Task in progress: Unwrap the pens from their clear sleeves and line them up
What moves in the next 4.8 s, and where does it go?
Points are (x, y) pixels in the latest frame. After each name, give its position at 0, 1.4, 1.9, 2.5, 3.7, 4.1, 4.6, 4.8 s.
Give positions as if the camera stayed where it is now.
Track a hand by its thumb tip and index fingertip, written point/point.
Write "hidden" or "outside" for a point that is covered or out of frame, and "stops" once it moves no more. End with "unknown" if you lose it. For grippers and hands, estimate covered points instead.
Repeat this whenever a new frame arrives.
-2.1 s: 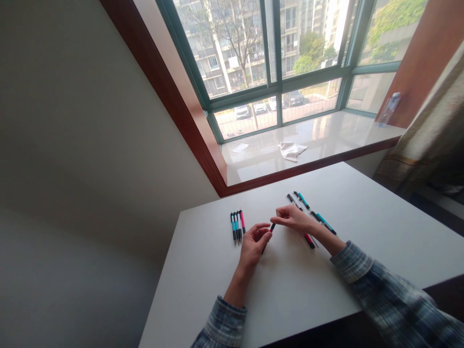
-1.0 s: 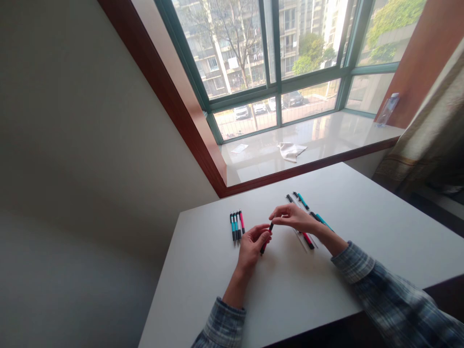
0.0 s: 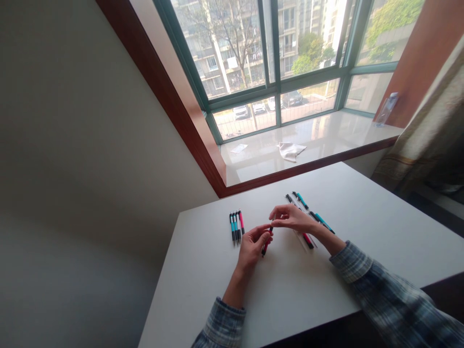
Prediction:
pink and black pen: (268, 240) (271, 217) (267, 213) (254, 226) (246, 228) (246, 222) stops
left hand: (273, 232)/(272, 225) (261, 230)/(262, 224) (252, 227)/(252, 223) (226, 240)/(225, 232) (209, 246)/(211, 240) (213, 245)/(215, 239) (230, 246)/(232, 241) (235, 246)/(236, 241)
right hand: (271, 225)/(271, 222) (280, 202)/(282, 209) (278, 205)/(279, 208) (268, 246)/(262, 241) (241, 258)/(233, 255) (243, 256)/(235, 255) (301, 239)/(282, 219) (304, 242)/(285, 221)

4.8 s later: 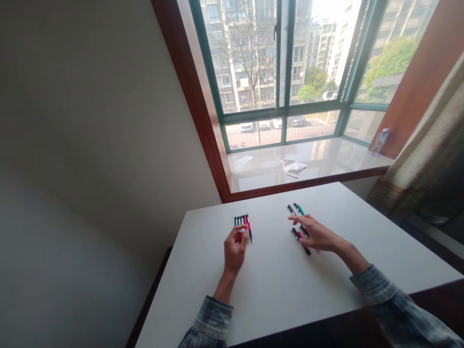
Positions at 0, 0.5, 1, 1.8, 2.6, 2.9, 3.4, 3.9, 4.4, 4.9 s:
black pen grip section: (295, 233) (294, 226) (271, 231) (262, 230) (265, 232) stops
left hand: (248, 231)/(249, 229) (250, 231)/(250, 228) (275, 231)/(271, 230) (265, 226)/(264, 225) (268, 227)/(268, 226) stops
right hand: (304, 238)/(289, 219) (298, 233)/(287, 217) (273, 237)/(265, 222) (280, 212)/(278, 212) (275, 223)/(272, 220) (274, 224)/(272, 221) (274, 222)/(273, 224) stops

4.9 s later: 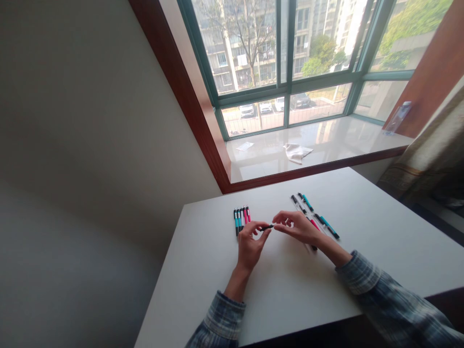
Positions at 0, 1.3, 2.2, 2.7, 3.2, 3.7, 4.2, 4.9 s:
pink pen barrel: (312, 246) hidden (314, 249) (272, 272) (273, 278) (272, 271) (269, 272) (271, 264)
black pen grip section: (267, 227) (268, 226) (264, 233) (266, 237) (265, 239) (265, 242) (265, 244) (267, 238)
left hand: (270, 229)/(269, 227) (272, 230)/(269, 223) (270, 243)/(265, 231) (271, 248)/(272, 239) (273, 252)/(276, 244) (275, 253)/(273, 247) (274, 254)/(273, 248) (276, 250)/(275, 244)
right hand: (275, 227)/(274, 227) (273, 236)/(273, 236) (312, 257)/(295, 223) (278, 272)/(268, 242) (278, 275)/(267, 247) (302, 241)/(300, 238) (288, 221)/(286, 217) (288, 219)/(286, 215)

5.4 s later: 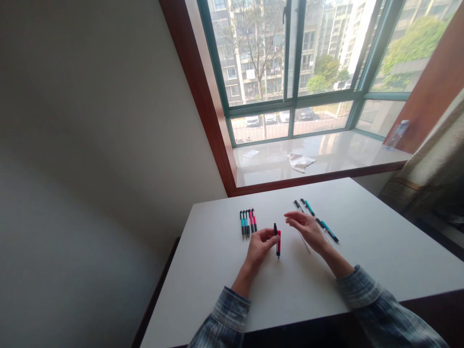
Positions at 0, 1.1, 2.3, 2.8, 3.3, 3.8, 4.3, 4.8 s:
thin ink refill: hidden (305, 234) (278, 218) (275, 228) (274, 228) (278, 227) stops
right hand: (288, 220)/(285, 216) (304, 225)/(302, 226) (276, 225)/(277, 223) (284, 227)/(283, 224) (299, 231)/(300, 233) (288, 219)/(285, 217) (280, 216)/(281, 213) (278, 222)/(278, 217)

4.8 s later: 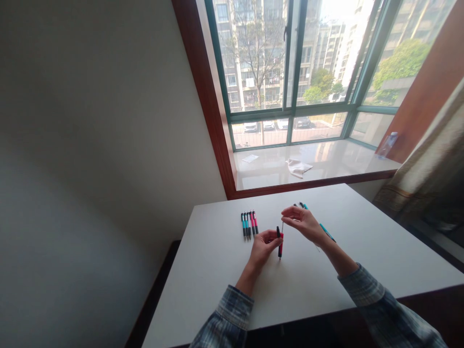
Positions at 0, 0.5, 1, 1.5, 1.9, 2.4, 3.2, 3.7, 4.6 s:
pink pen barrel: (281, 246) (281, 246) (277, 244) (277, 238) (279, 236) (281, 236) stops
black pen grip section: (278, 232) (278, 227) (289, 206) (297, 207) (295, 210) (294, 212) (289, 221) stops
left hand: (286, 239)/(284, 236) (286, 239)/(285, 235) (283, 236)/(279, 234) (284, 232)/(281, 231) (286, 230)/(283, 229) stops
right hand: (283, 219)/(282, 215) (280, 228)/(279, 225) (291, 208)/(287, 205) (301, 203)/(298, 201) (301, 205)/(298, 203) (299, 207)/(297, 205) (293, 217)/(291, 214) (292, 218)/(288, 216) (292, 216)/(290, 220)

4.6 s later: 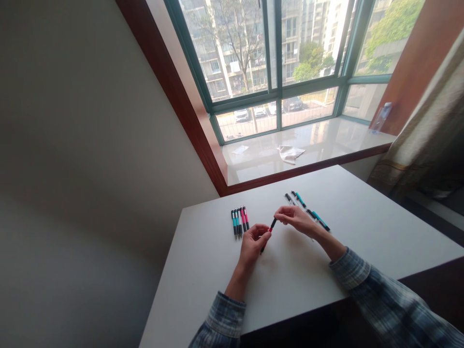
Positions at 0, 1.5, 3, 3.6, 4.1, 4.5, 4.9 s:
pink pen barrel: (267, 238) (268, 237) (269, 235) (270, 234) (267, 234) (261, 215) (250, 223)
black pen grip section: (273, 223) (275, 224) (275, 226) (277, 226) (273, 223) (273, 211) (256, 230)
left hand: (273, 233)/(270, 231) (274, 234)/(272, 232) (274, 234)/(273, 232) (275, 234)/(274, 233) (272, 235)/(270, 232) (229, 224)/(231, 221) (207, 229)/(212, 229)
right hand: (276, 217)/(275, 220) (276, 220)/(274, 220) (277, 222)/(277, 223) (275, 222)/(280, 225) (278, 216)/(276, 219) (280, 210)/(279, 211) (260, 237)/(259, 239)

